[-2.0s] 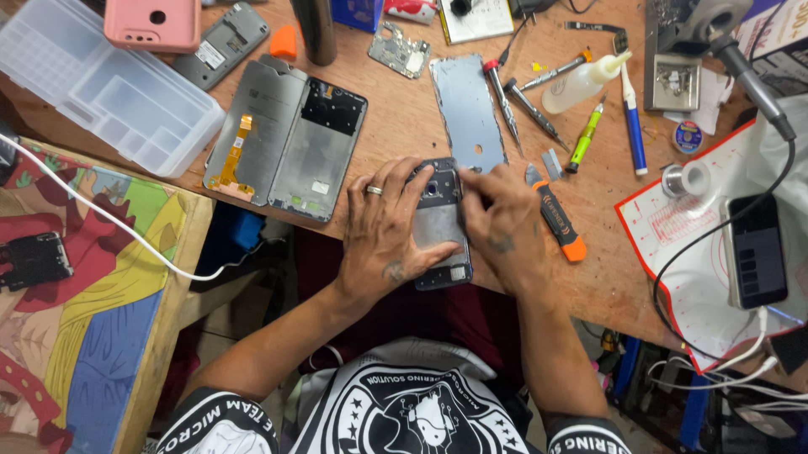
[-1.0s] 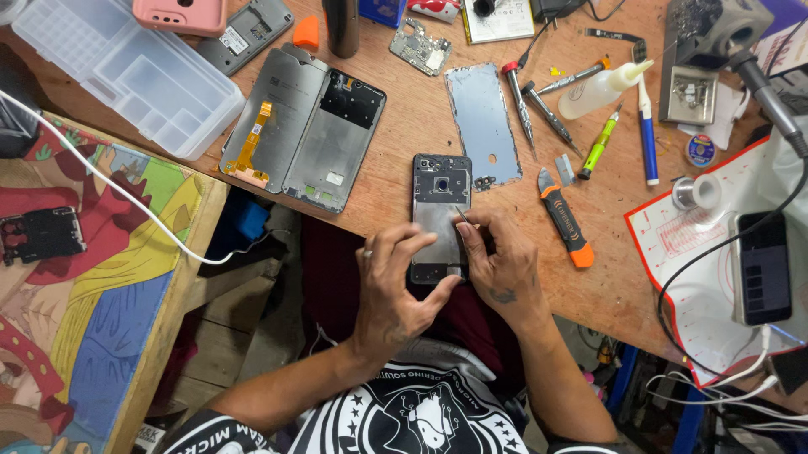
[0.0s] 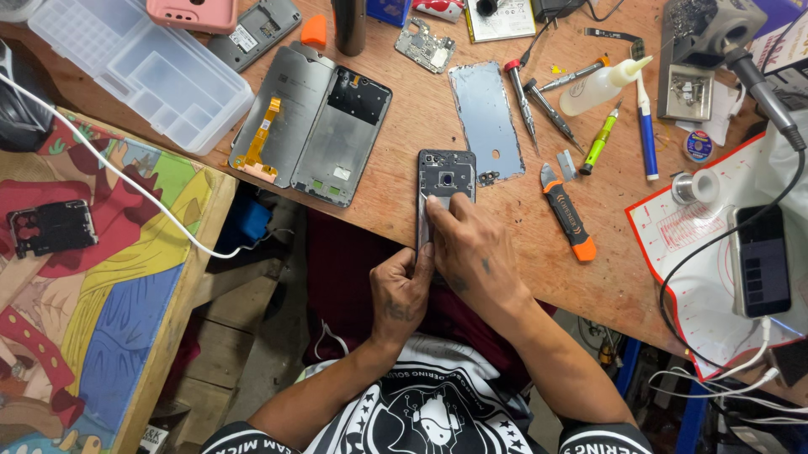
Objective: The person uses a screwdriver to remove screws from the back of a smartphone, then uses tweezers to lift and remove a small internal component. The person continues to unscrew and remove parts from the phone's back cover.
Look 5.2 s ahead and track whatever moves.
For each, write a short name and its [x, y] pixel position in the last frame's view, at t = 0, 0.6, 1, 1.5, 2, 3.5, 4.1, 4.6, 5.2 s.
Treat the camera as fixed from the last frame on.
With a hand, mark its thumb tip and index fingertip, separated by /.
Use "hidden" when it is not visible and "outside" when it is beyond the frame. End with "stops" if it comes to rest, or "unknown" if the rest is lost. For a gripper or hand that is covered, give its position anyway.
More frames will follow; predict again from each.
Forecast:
black smartphone with back removed: [446, 208] [442, 215] [448, 216] [421, 198] [362, 186] [403, 185] [409, 191] [448, 210] [479, 211]
silver metal tweezers: [427, 198] [445, 178] [494, 157] [557, 131] [412, 129] [394, 130] stops
red-capped precision screwdriver: [523, 103] [523, 103] [523, 103] [523, 103] [523, 103] [523, 103] [523, 103] [526, 98] [547, 205]
lime green screwdriver: [600, 141] [600, 141] [600, 141] [605, 117] [617, 137] stops
left hand: [433, 245]/[416, 284] [432, 246]/[417, 284] [432, 260]/[442, 281] [419, 252]/[432, 257] [366, 250]/[386, 254] [396, 241]/[412, 247] [398, 247]/[412, 254] [434, 256]/[440, 272] [448, 259]/[430, 269]
right hand: [434, 225]/[430, 201] [448, 200]/[443, 180] [552, 190]/[552, 183] [555, 141]/[558, 124] [397, 137]/[406, 114] [460, 283]/[476, 238] [532, 202]/[534, 200] [525, 122]/[531, 106] [527, 206]/[546, 194]

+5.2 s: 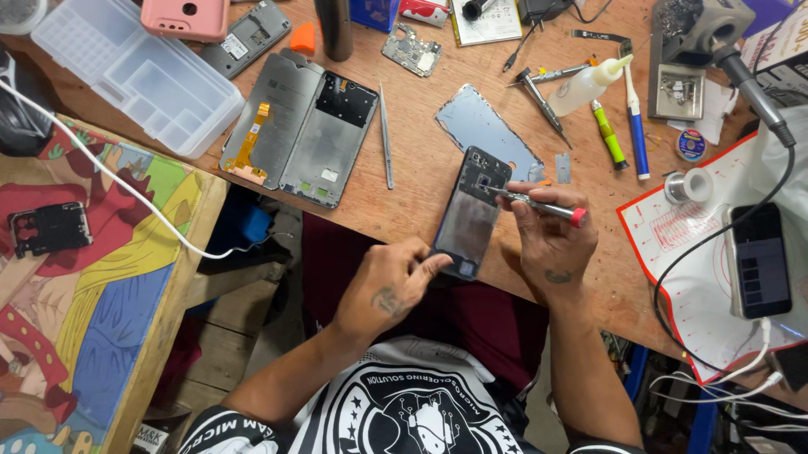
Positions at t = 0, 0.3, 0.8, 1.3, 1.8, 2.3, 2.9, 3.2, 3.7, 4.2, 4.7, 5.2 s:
black smartphone with back removed: [472, 212] [450, 208] [442, 243] [474, 215] [472, 219] [462, 216] [458, 213] [452, 214] [454, 213] [461, 218] stops
red-capped precision screwdriver: [537, 204] [583, 161] [542, 158] [574, 189] [527, 207] [474, 179] [469, 175] [458, 174] [446, 173] [441, 161] [447, 168] [449, 166]
light blue phone back cover: [485, 131] [485, 131] [502, 124] [499, 113] stops
left hand: [442, 260]/[425, 270] [404, 241]/[411, 240] [383, 235]/[395, 230] [465, 252]/[430, 171] [457, 267]/[431, 168] [463, 260]/[434, 175] [460, 259]/[429, 176] [457, 259]/[439, 183] [457, 256]/[429, 179] stops
right hand: [519, 206]/[537, 194] [569, 169]/[567, 159] [523, 173]/[534, 131] [572, 192]/[580, 176] [511, 210]/[540, 181] [458, 179]/[475, 143] [458, 173]/[473, 135] [437, 183]/[459, 142] [435, 190]/[438, 154] [432, 168]/[455, 158] [440, 168]/[460, 160] [442, 169]/[458, 151]

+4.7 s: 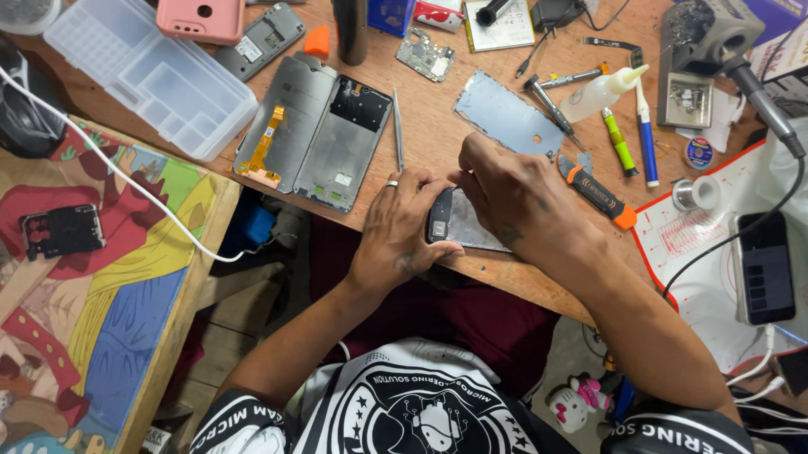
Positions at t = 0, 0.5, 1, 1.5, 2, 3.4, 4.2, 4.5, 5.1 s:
black smartphone with back removed: [472, 227] [472, 226] [470, 222] [482, 231] [508, 233] [467, 221] stops
red-capped precision screwdriver: [460, 177] [461, 175] [472, 186] [486, 190] [593, 184] [480, 186] [451, 179] [455, 175] [463, 170]
left hand: [471, 258]/[442, 180] [467, 261]/[441, 183] [467, 267]/[441, 179] [456, 200]/[459, 193] [468, 197]/[461, 190] [455, 253]/[436, 184] [459, 253]/[435, 183] [456, 253]/[439, 185] [465, 256]/[439, 181]
right hand: [452, 177]/[473, 168] [455, 178]/[470, 160] [473, 203]/[470, 166] [478, 200]/[489, 172] [568, 185]/[599, 172] [464, 192]/[473, 168] [442, 184]/[459, 172] [443, 192]/[460, 163] [447, 178]/[467, 158]

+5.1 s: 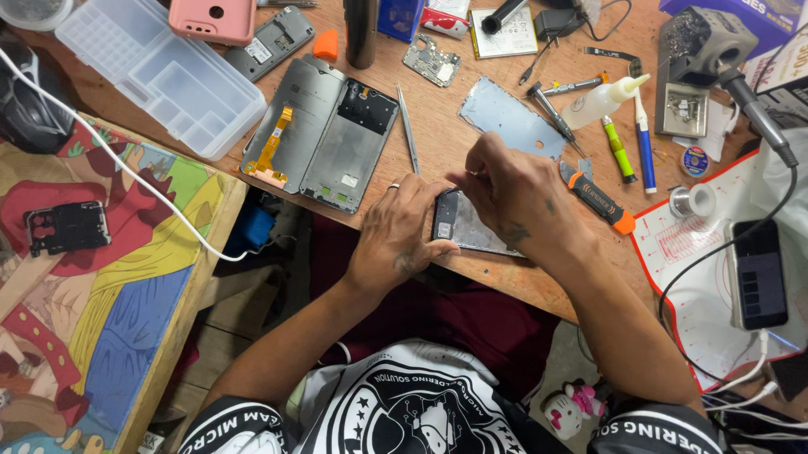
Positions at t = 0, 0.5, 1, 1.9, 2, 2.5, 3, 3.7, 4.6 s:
black smartphone with back removed: [475, 227] [469, 224] [476, 229] [498, 233] [498, 233] [486, 228] [468, 224] stops
red-capped precision screwdriver: [471, 174] [471, 187] [486, 181] [583, 197] [588, 200] [517, 208] [483, 197] [476, 190] [476, 188]
left hand: [469, 259]/[445, 184] [465, 256]/[443, 184] [442, 209]/[445, 190] [503, 137]/[509, 137] [507, 135]/[514, 128] [467, 268]/[448, 177] [465, 267]/[439, 182] [471, 262]/[444, 180] [465, 259]/[440, 182]
right hand: [455, 182]/[475, 163] [463, 204]/[466, 171] [460, 192]/[478, 159] [565, 194]/[600, 174] [569, 196]/[604, 177] [499, 210]/[518, 188] [464, 203]/[477, 182] [452, 185]/[474, 184] [449, 197]/[474, 171]

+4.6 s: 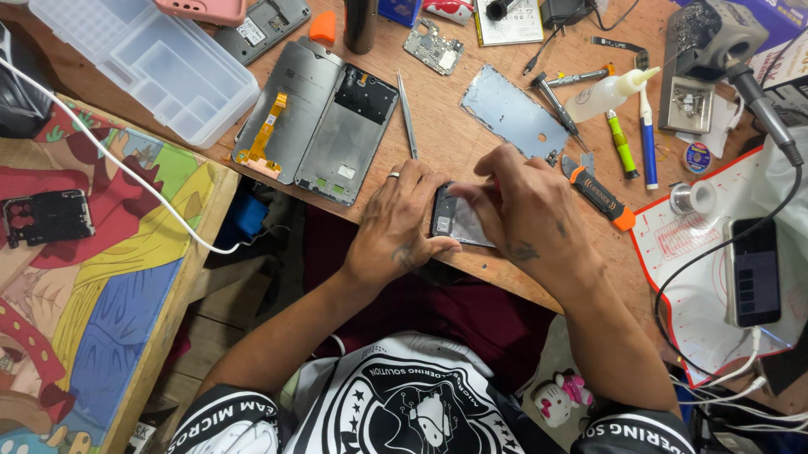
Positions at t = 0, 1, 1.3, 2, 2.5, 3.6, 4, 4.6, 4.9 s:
black smartphone with back removed: [468, 219] [475, 221] [488, 222] [502, 226] [501, 229] [467, 219] [460, 222] [466, 221] [469, 222]
red-capped precision screwdriver: [482, 184] [495, 197] [518, 198] [545, 219] [556, 219] [487, 207] [473, 189] stops
left hand: [467, 256]/[443, 177] [452, 216]/[450, 194] [456, 207]/[450, 199] [446, 201]/[442, 201] [500, 136]/[496, 140] [459, 257]/[453, 173] stops
right hand: [454, 194]/[480, 167] [489, 202]/[498, 179] [513, 202]/[526, 183] [536, 220]/[553, 203] [549, 220]/[569, 202] [475, 211]/[485, 190] [451, 193]/[477, 189] [452, 197]/[475, 181] [457, 205]/[481, 181]

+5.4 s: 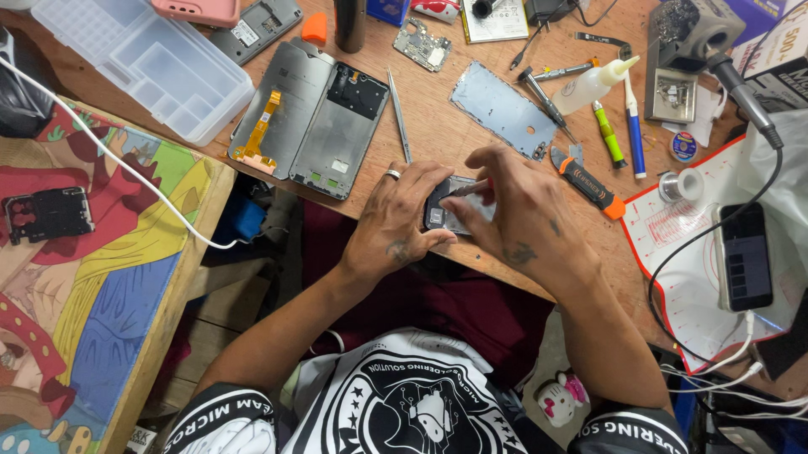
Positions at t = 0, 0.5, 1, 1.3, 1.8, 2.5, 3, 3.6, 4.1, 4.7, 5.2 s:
black smartphone with back removed: [465, 206] [464, 210] [476, 212] [481, 213] [478, 213] [487, 213] [492, 219] [474, 212] [465, 207] [459, 211] [466, 208]
red-capped precision screwdriver: [471, 188] [481, 193] [502, 194] [506, 201] [496, 209] [522, 204] [538, 210] [497, 210] [484, 207] [465, 203] [478, 201]
left hand: [459, 250]/[448, 169] [454, 228]/[447, 178] [443, 203]/[440, 201] [444, 207]/[443, 197] [444, 207]/[444, 190] [457, 193]/[451, 187] [515, 125]/[506, 126] [462, 247]/[459, 171] [460, 242]/[454, 172] stops
right hand: [457, 202]/[472, 169] [464, 199]/[479, 178] [486, 197]/[505, 179] [489, 205]/[509, 185] [479, 214]/[499, 194] [508, 203]/[529, 187] [521, 209]/[543, 193] [483, 214]/[499, 195] [465, 207]/[481, 194] [461, 222]/[466, 199] [454, 208]/[471, 191]

